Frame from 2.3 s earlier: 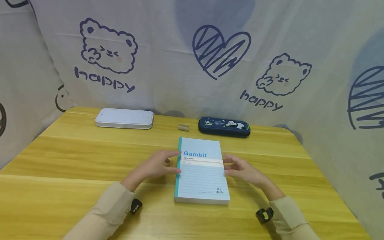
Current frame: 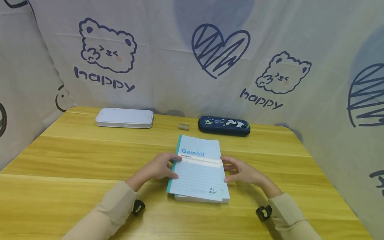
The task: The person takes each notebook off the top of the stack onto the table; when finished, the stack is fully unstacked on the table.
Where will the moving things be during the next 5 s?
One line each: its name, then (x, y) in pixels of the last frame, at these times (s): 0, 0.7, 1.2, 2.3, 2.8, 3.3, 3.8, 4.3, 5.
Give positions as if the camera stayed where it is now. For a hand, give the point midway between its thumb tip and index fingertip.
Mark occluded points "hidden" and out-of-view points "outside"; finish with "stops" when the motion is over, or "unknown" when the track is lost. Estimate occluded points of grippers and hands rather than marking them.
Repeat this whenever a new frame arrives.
light blue Gambit notebook: (197, 167) (187, 168) (181, 171) (155, 156) (150, 161) (152, 165) (153, 165) (153, 167) (152, 169)
left hand: (179, 166) (171, 169) (168, 169) (142, 157) (138, 160) (142, 162) (143, 163) (140, 166) (136, 162)

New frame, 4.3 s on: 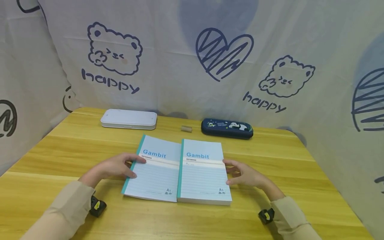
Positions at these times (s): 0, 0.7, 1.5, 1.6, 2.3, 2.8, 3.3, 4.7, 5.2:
light blue Gambit notebook: (204, 170) (204, 170) (204, 170) (204, 170) (204, 170) (204, 170) (203, 170) (195, 167) (192, 169)
left hand: (143, 167) (140, 163) (157, 158) (160, 158) (179, 161) (185, 164) (185, 165) (174, 158) (170, 158)

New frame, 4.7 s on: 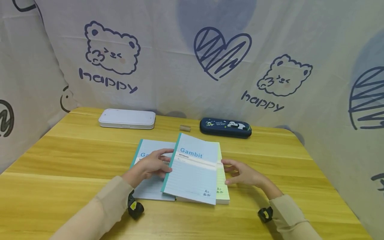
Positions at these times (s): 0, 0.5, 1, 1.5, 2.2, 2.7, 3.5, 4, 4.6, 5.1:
light blue Gambit notebook: (194, 167) (190, 168) (178, 162) (166, 159) (153, 158) (132, 156) (100, 156) (103, 161) (104, 164) (105, 165)
left hand: (173, 158) (168, 157) (156, 154) (144, 150) (135, 152) (113, 153) (84, 153) (89, 155) (89, 158) (90, 161)

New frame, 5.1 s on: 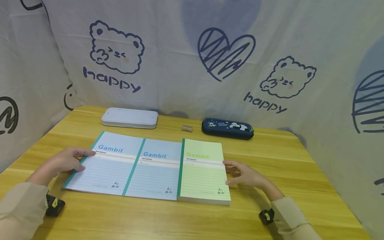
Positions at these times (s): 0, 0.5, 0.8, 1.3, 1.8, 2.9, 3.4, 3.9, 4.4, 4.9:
left hand: (93, 159) (97, 155) (109, 151) (135, 148) (157, 149) (186, 161) (187, 166) stops

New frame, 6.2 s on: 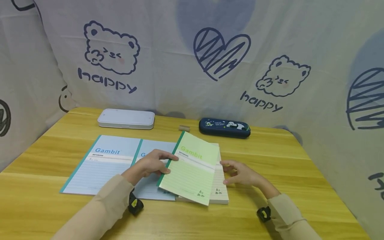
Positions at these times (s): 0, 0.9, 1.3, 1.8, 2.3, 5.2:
light green Gambit notebook: (192, 166) (174, 155) (158, 151) (137, 148) (105, 145) hidden
left hand: (174, 163) (155, 155) (139, 153) (121, 152) (87, 151) unknown

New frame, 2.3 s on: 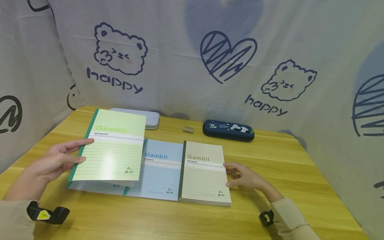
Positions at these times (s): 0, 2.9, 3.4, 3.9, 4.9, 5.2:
light green Gambit notebook: (112, 143) hidden (57, 157) stops

